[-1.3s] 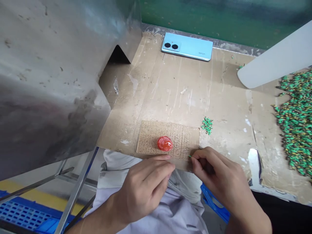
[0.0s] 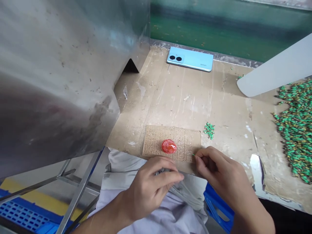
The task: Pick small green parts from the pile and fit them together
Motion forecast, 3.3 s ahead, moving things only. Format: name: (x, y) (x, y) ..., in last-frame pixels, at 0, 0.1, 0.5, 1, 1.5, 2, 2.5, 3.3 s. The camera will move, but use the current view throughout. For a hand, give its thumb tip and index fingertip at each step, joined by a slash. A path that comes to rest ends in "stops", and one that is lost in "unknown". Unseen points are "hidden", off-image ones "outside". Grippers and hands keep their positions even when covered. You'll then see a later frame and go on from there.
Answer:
thin green pin part: (194, 155) (194, 154) (194, 154) (185, 186) (182, 189) (179, 192) (183, 190) (176, 184)
green and gold bead part: hidden hidden hidden (177, 186) (178, 187) (176, 191) (181, 192) (174, 184)
left hand: (175, 178)/(185, 180) (175, 177)/(185, 180) (176, 177)/(184, 176) (190, 198)/(181, 188) (187, 195)/(180, 189) (188, 197)/(176, 194) (189, 198)/(182, 193) (168, 186)/(176, 185)
right hand: (197, 157)/(197, 162) (198, 157)/(199, 162) (196, 155)/(198, 161) (190, 186)/(191, 196) (183, 186)/(181, 192) (183, 189)/(179, 197) (185, 192)/(180, 193) (191, 194)/(175, 190)

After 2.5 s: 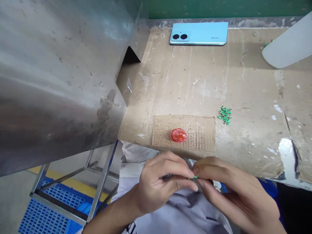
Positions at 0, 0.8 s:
thin green pin part: (195, 177) (188, 171)
green and gold bead part: (193, 179) (186, 172)
left hand: (203, 184)/(195, 180) (180, 173)/(189, 173)
right hand: (198, 179)/(192, 180) (205, 181)/(188, 177)

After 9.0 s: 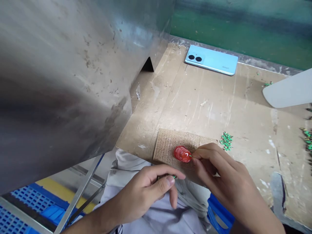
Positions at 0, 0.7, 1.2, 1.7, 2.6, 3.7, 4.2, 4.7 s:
thin green pin part: (191, 156) (192, 156) (210, 138) (208, 155) (206, 157) (209, 160) (206, 208) (188, 211)
handful of green and gold beads: (168, 177) (161, 182) (158, 183) (159, 186) (166, 185) (166, 187) (167, 194) (163, 198)
green and gold bead part: hidden hidden hidden hidden hidden hidden (183, 202) (184, 211)
left hand: (176, 177)/(185, 183) (179, 179)/(186, 186) (174, 177)/(180, 173) (173, 183)/(178, 173) (177, 184)/(182, 178) (188, 186)/(187, 188) (200, 222)/(187, 204) outside/(187, 211)
right hand: (194, 160)/(192, 161) (196, 160)/(193, 160) (212, 145)/(210, 144) (213, 158)/(211, 160) (211, 161)/(212, 165) (212, 163)/(214, 169) (206, 208)/(209, 217) (194, 214)/(191, 222)

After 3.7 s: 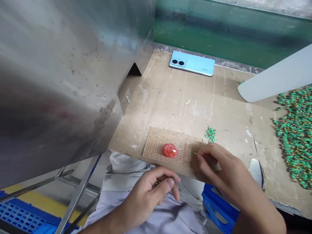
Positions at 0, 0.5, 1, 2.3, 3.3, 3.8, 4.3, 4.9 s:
thin green pin part: (196, 153) (192, 195) (176, 200) (176, 206) (178, 213) (178, 201) (179, 203) (194, 193)
handful of green and gold beads: (157, 183) (157, 187) (153, 191) (154, 195) (154, 200) (153, 202) (155, 199) (166, 191)
green and gold bead part: hidden (171, 192) (173, 200) (178, 210) (177, 212) (176, 202) (176, 202) (191, 192)
left hand: (177, 178)/(178, 181) (185, 207)/(176, 194) (189, 221)/(175, 200) (188, 225)/(176, 210) (186, 225)/(175, 219) (174, 206)/(181, 203) (171, 203)/(175, 211) (181, 191)/(180, 196)
right hand: (199, 156)/(200, 161) (193, 196)/(194, 202) (182, 202)/(179, 209) (182, 209)/(182, 221) (183, 221)/(177, 222) (196, 213)/(177, 211) (186, 212)/(175, 207) (204, 195)/(196, 191)

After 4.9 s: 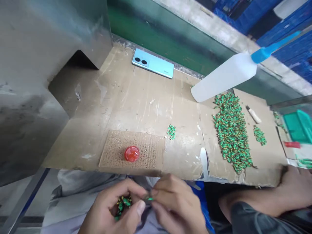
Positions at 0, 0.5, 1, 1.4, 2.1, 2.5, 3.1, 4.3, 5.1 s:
handful of green and gold beads: (123, 205) (104, 232) (108, 215) (110, 205) (123, 203) (118, 198) hidden hidden (126, 194)
thin green pin part: hidden hidden hidden (174, 145) (154, 165) (140, 180) (136, 157) (157, 146) (164, 170)
left hand: (140, 200)/(138, 206) (128, 194)/(130, 208) (122, 199)/(132, 202) (134, 194)/(141, 197) (132, 197)/(144, 199) (128, 192)/(138, 188) (131, 186)/(139, 167) (128, 186)/(138, 167) (129, 196)/(142, 191)
right hand: (160, 197)/(151, 196) (203, 147)/(205, 142) (175, 139)/(174, 140) (176, 149)/(173, 150) (146, 194)/(136, 194) (145, 178)/(138, 182) (141, 159)/(136, 161) (159, 149)/(159, 152) (165, 172)/(163, 174)

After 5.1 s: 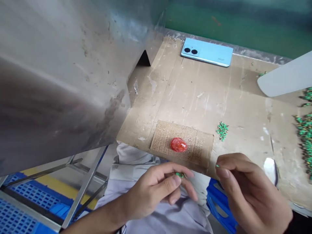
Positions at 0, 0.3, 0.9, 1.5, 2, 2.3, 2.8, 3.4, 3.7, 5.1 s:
handful of green and gold beads: (178, 175) (175, 175) (168, 180) (160, 181) (161, 185) hidden hidden hidden hidden hidden
thin green pin part: (217, 166) (205, 175) (202, 185) (193, 185) (189, 189) (189, 191) (187, 195) (191, 195) (187, 190) hidden
green and gold bead part: hidden hidden (183, 181) (187, 187) (189, 192) (188, 193) (185, 194) (188, 195) (185, 190) hidden
left hand: (184, 177)/(192, 177) (185, 178)/(182, 182) (187, 182)/(185, 187) (196, 194)/(192, 187) (200, 202)/(194, 192) (199, 202)/(193, 194) (191, 193)/(187, 196) (196, 206)/(196, 196) (180, 193)/(193, 193) unknown
right hand: (217, 168)/(218, 169) (208, 177)/(207, 180) (202, 185)/(204, 191) (196, 187)/(195, 191) (191, 189)/(190, 195) (190, 187)/(189, 195) (186, 196)/(185, 198) (196, 202)/(190, 202) (198, 203)/(184, 202) (199, 189)/(185, 183)

